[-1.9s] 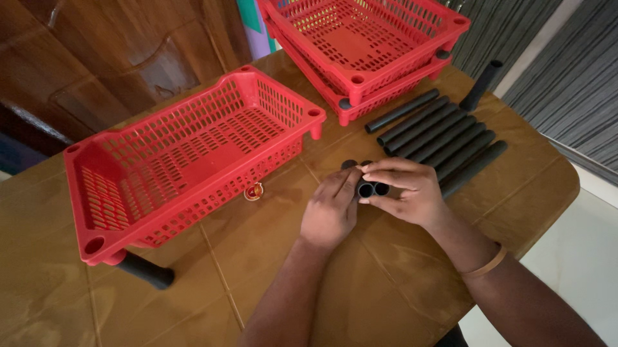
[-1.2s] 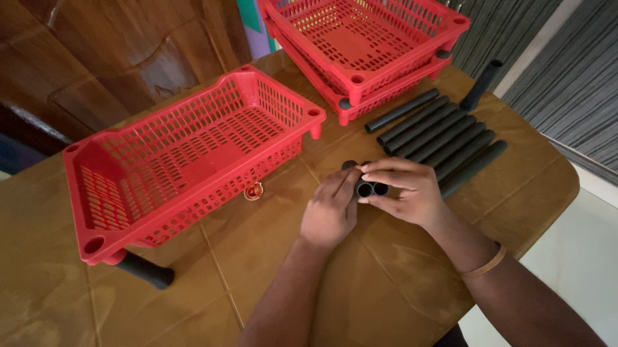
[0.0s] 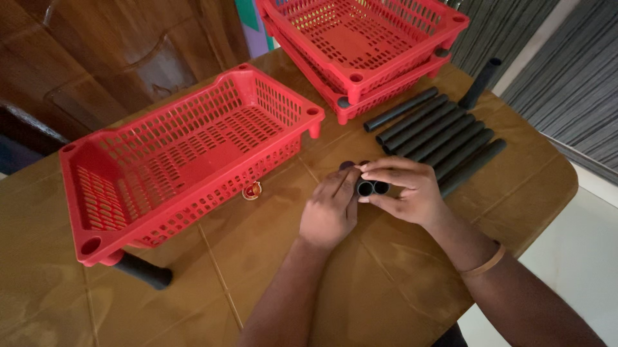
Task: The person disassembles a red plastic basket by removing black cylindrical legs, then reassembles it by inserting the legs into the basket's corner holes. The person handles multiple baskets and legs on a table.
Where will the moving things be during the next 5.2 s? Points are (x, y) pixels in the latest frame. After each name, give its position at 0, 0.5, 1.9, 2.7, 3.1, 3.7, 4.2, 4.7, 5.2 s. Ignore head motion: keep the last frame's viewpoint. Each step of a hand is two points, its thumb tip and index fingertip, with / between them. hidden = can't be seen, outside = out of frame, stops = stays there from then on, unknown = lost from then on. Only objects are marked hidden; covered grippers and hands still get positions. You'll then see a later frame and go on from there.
black flared plastic leg: (357, 178) (358, 179) (360, 187) (355, 170) (335, 151) (326, 161) (323, 165) stops
black flared plastic leg: (376, 178) (375, 178) (489, 119) (521, 105) (516, 112) stops
left hand: (353, 192)/(356, 169) (353, 192)/(356, 169) (363, 195)/(355, 177) (361, 177)/(348, 163) (322, 166)/(308, 138) (279, 143)/(280, 120) (277, 151)/(280, 125) (281, 153)/(284, 130) (299, 152)/(286, 150)
right hand: (365, 197)/(365, 175) (365, 198)/(365, 175) (531, 110)/(524, 103) (495, 97)/(512, 89) (333, 140)/(330, 115) (321, 154)/(323, 136) (314, 161)/(316, 135) (314, 160)/(315, 139) (316, 163)/(314, 147)

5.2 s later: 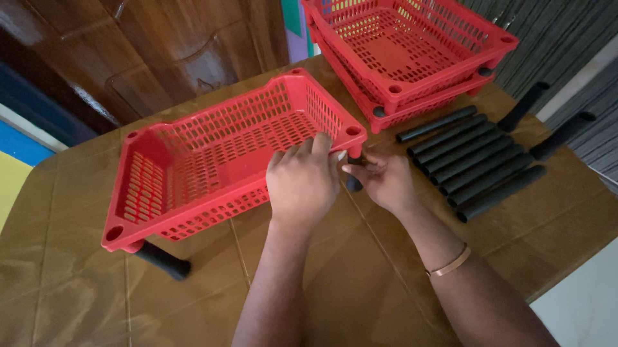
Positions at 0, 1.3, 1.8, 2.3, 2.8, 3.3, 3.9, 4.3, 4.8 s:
red plastic basket: (234, 159) (230, 163) (232, 163) (232, 166) (226, 163) (226, 167) (217, 172) (217, 170) (213, 167)
black flared plastic leg: (354, 173) (353, 180) (353, 181) (354, 177) (354, 178) (372, 159) stops
black flared plastic leg: (562, 136) (562, 136) (562, 136) (562, 136) (562, 136) (562, 136) (554, 137) (551, 138) (393, 196)
left hand: (334, 155)/(322, 151) (319, 158)/(327, 132) (321, 158)/(329, 134) (324, 160)/(330, 139) (319, 156)/(326, 131) (320, 155)/(326, 136) (313, 154)/(320, 135) (321, 153)/(321, 138) (314, 152)/(317, 134)
right hand: (346, 168)/(346, 152) (341, 171)/(341, 168) (343, 171)/(341, 161) (344, 166)/(342, 157) (346, 173)/(345, 163) (364, 159)/(371, 146) (534, 118)/(558, 109) (557, 129)/(588, 116) (388, 185)/(386, 170)

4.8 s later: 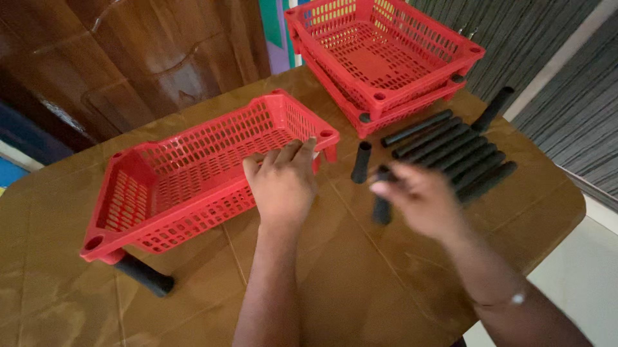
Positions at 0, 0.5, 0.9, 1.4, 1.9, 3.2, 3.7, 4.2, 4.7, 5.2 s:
black flared plastic leg: (383, 196) (334, 185) (334, 181) (334, 181) (333, 181) (540, 130) (534, 138) stops
black flared plastic leg: (492, 110) (492, 110) (492, 110) (492, 110) (492, 110) (492, 110) (494, 105) (437, 128) (323, 193) (326, 182)
left hand: (306, 157)/(308, 140) (304, 162)/(308, 142) (306, 164)/(311, 149) (303, 163)/(310, 146) (301, 158)/(306, 140) (303, 160)/(306, 144) (305, 161)/(306, 146) (302, 157)/(303, 142) (293, 161)/(298, 142) (296, 162)/(300, 146)
right hand: (378, 186)/(375, 172) (327, 174)/(326, 168) (328, 173)/(328, 159) (325, 179)/(327, 169) (325, 184)/(329, 171) (549, 122)/(591, 105) (482, 98)/(508, 97) (436, 127)/(441, 111) (312, 190)/(316, 184) (317, 177)/(319, 169)

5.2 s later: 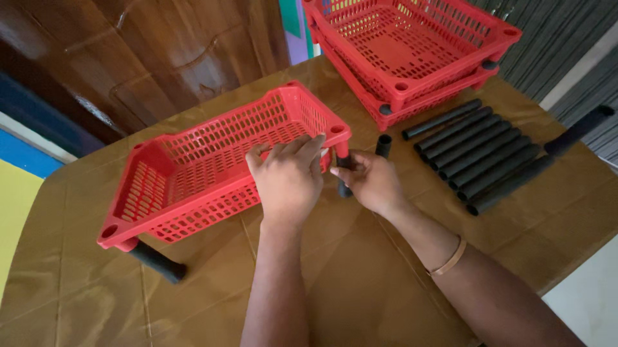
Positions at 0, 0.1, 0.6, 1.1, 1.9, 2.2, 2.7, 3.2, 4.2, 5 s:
black flared plastic leg: (382, 149) (382, 149) (382, 149) (382, 149) (382, 149) (382, 149) (382, 149) (381, 156) (488, 109) (605, 141)
left hand: (314, 155)/(318, 138) (312, 155)/(318, 139) (319, 163)/(317, 155) (318, 167)/(323, 165) (310, 153)/(317, 150) (307, 153)/(314, 146) (308, 157)/(314, 147) (312, 163)/(313, 153) (324, 162)/(310, 144) (316, 160)/(300, 141)
right hand: (334, 171)/(336, 162) (335, 171)/(339, 165) (333, 174)/(343, 168) (334, 174)/(344, 169) (332, 179)/(340, 158) (333, 186)/(340, 170) (350, 167)/(360, 149) (366, 152)/(371, 134) (492, 108)/(521, 81) (598, 143)/outside

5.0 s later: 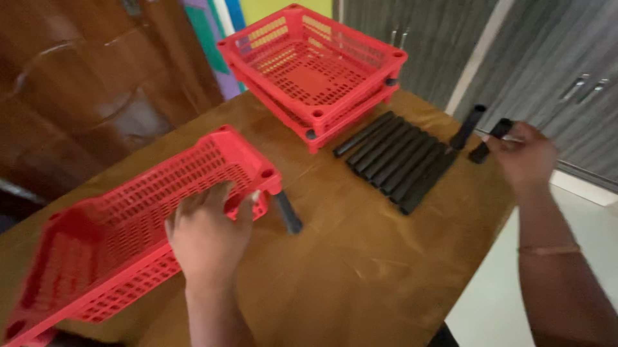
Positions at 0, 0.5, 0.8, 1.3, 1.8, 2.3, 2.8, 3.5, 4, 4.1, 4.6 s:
red plastic basket: (145, 236) (135, 233) (130, 232) (146, 224) (124, 165) (156, 152) (159, 146) (157, 136) (154, 135) (157, 136) (166, 145)
black flared plastic leg: (491, 141) (447, 172) stops
black flared plastic leg: (288, 212) (288, 212) (288, 212) (288, 212) (288, 212) (288, 212) (272, 215) (255, 213) (246, 220) (246, 221) (241, 228)
left hand: (248, 202)/(228, 186) (226, 183)/(210, 190) (209, 182)/(213, 192) (194, 185)/(201, 192) (183, 179)/(187, 193) (288, 232)/(269, 217) (287, 217)/(279, 208) (280, 204)/(275, 189) (274, 217)/(266, 186) (274, 215)/(266, 187) (273, 215)/(268, 195)
right hand: (488, 142)/(508, 138) (382, 144)/(373, 139) (269, 133)/(271, 163) (246, 158)/(248, 174) (256, 150)/(245, 157) (261, 143)/(252, 150) (269, 144)/(261, 148) (261, 143)/(251, 141) (254, 142)/(242, 136) (256, 144)/(243, 139) (256, 151)/(247, 141)

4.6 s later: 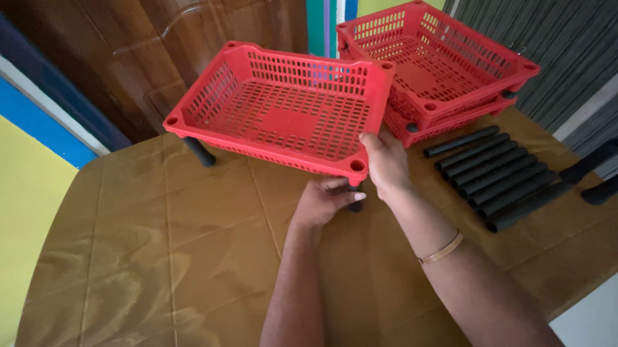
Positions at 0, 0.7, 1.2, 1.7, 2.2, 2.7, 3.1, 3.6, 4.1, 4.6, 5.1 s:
red plastic basket: (288, 111) (292, 115) (290, 114) (280, 107) (263, 105) (294, 111) (302, 132) (289, 88) (283, 95) (260, 100) (268, 95)
left hand: (359, 199)/(358, 179) (297, 152)/(306, 151) (303, 153)/(295, 146) (287, 148)/(283, 139) (265, 146)/(271, 140) (221, 149)/(248, 128) (204, 157)/(238, 134) (273, 150)/(265, 138) (262, 144)/(258, 140) (272, 150)/(247, 147) (333, 161)/(270, 166)
right hand: (364, 134)/(357, 123) (361, 146)/(354, 142) (360, 143)/(351, 141) (356, 134)/(343, 127) (392, 138)/(379, 134) (456, 94)/(409, 106) (409, 148)/(387, 132) (334, 140)/(335, 111) (375, 150)/(368, 143) (369, 160)/(366, 153) (356, 150)/(352, 133)

